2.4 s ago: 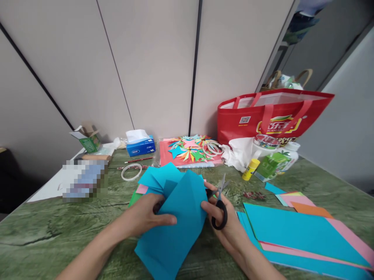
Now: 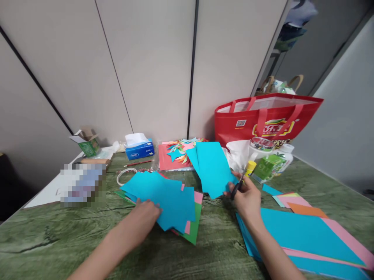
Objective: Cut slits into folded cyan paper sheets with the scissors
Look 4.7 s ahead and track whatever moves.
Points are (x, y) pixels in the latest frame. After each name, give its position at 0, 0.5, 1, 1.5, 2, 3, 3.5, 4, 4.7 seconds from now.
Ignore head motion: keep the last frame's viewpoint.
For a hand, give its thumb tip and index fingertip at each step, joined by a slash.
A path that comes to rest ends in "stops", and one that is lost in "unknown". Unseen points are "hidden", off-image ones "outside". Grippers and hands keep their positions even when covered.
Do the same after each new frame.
black-handled scissors: (237, 187) (219, 195) (203, 210) (214, 203) (221, 197) (234, 192) (242, 203) (251, 217) (225, 195)
creased cyan paper sheet: hidden (163, 209) (172, 207) (177, 190) (187, 184) (171, 167) (169, 170) (166, 162) (176, 164)
bunch of folded cyan papers: (212, 167) (201, 177) (209, 184) stops
right hand: (228, 181)/(232, 173) (206, 191)/(207, 185) (189, 215)/(193, 203) (199, 200)/(205, 196) (210, 195)/(214, 190) (223, 184)/(226, 180) unknown

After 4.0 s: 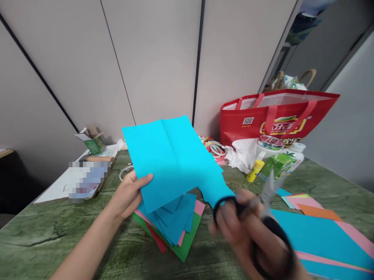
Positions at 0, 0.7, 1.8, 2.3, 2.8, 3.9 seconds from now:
black-handled scissors: (260, 218) (231, 194) (268, 219) (279, 216) (287, 214) (228, 185)
creased cyan paper sheet: (171, 159) (181, 162) (162, 173) (160, 173) (162, 175) (177, 163)
left hand: (153, 174)/(158, 164) (160, 178)/(163, 165) (158, 176)/(162, 169) (157, 176)/(161, 169) (155, 178)/(162, 167) (158, 173)/(160, 170)
right hand: (232, 217)/(234, 203) (219, 188)/(226, 184) (262, 218)/(246, 200) unknown

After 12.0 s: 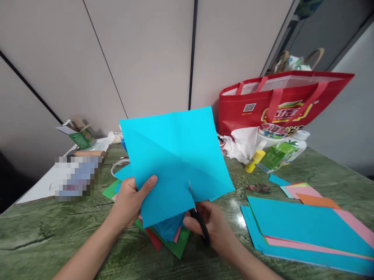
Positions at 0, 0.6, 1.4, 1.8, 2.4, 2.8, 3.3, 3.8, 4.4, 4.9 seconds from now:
creased cyan paper sheet: (179, 159) (179, 159) (179, 159) (185, 165) (185, 164) (185, 165) (182, 170) (182, 170) (181, 169) (148, 162)
left hand: (156, 177)/(159, 174) (156, 178)/(159, 173) (155, 178)/(158, 173) (162, 181)/(165, 179) (161, 181)/(164, 175) (160, 179)/(164, 173) (160, 181)/(163, 176) (159, 182)/(163, 174) (159, 181)/(160, 171) (128, 166)/(128, 148)
right hand: (184, 220)/(184, 214) (185, 220)/(187, 216) (184, 217)/(194, 223) (186, 218)/(184, 190) (185, 216)/(183, 195) (184, 218)/(185, 206) (184, 220)/(196, 221) (184, 218)/(197, 224) (183, 219)/(196, 224) (185, 216)/(186, 207)

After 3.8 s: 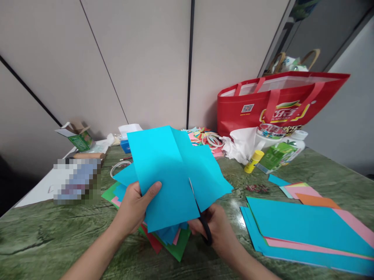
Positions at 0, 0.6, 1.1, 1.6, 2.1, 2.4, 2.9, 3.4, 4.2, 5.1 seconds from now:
black-handled scissors: (200, 215) (200, 216) (195, 217) (220, 194) (225, 192) (227, 190) (195, 217) (202, 218) stops
creased cyan paper sheet: (181, 171) (179, 170) (147, 164) (171, 193) (175, 187) (170, 175) (176, 167) (181, 171) stops
left hand: (158, 184)/(162, 176) (157, 183)/(160, 172) (127, 168)/(127, 150) (144, 184)/(154, 172) (151, 185)/(157, 180) (149, 175)/(152, 171) (151, 178)/(153, 168) (157, 183)/(158, 176) (159, 185)/(159, 181) (159, 186)/(160, 180)
right hand: (183, 220)/(196, 226) (182, 221)/(195, 226) (184, 218)/(185, 209) (204, 192)/(207, 183) (209, 187)/(215, 185) (209, 192)/(214, 180) (183, 229)/(178, 221) (190, 231)/(180, 211) (188, 222)/(179, 205) (190, 213)/(181, 210)

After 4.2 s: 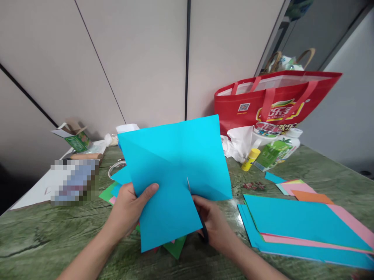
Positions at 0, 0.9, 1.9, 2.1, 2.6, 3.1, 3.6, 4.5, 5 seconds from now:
black-handled scissors: (199, 216) (200, 216) (196, 203) (196, 203) (195, 200) (192, 190) stops
creased cyan paper sheet: (179, 171) (180, 171) (184, 175) (184, 175) (184, 175) (178, 184) (178, 191) stops
left hand: (156, 185)/(157, 180) (156, 186)/(158, 179) (160, 189)/(163, 185) (161, 188)/(163, 184) (161, 189)/(163, 184) (157, 188)/(160, 179) (160, 188)/(164, 179) stops
right hand: (185, 220)/(176, 203) (186, 211)/(178, 209) (184, 217)/(179, 201) (185, 214)/(179, 202) (186, 213)/(179, 203) (182, 217)/(178, 204) (182, 218)/(179, 207) (183, 218)/(180, 208) (184, 210)/(180, 206)

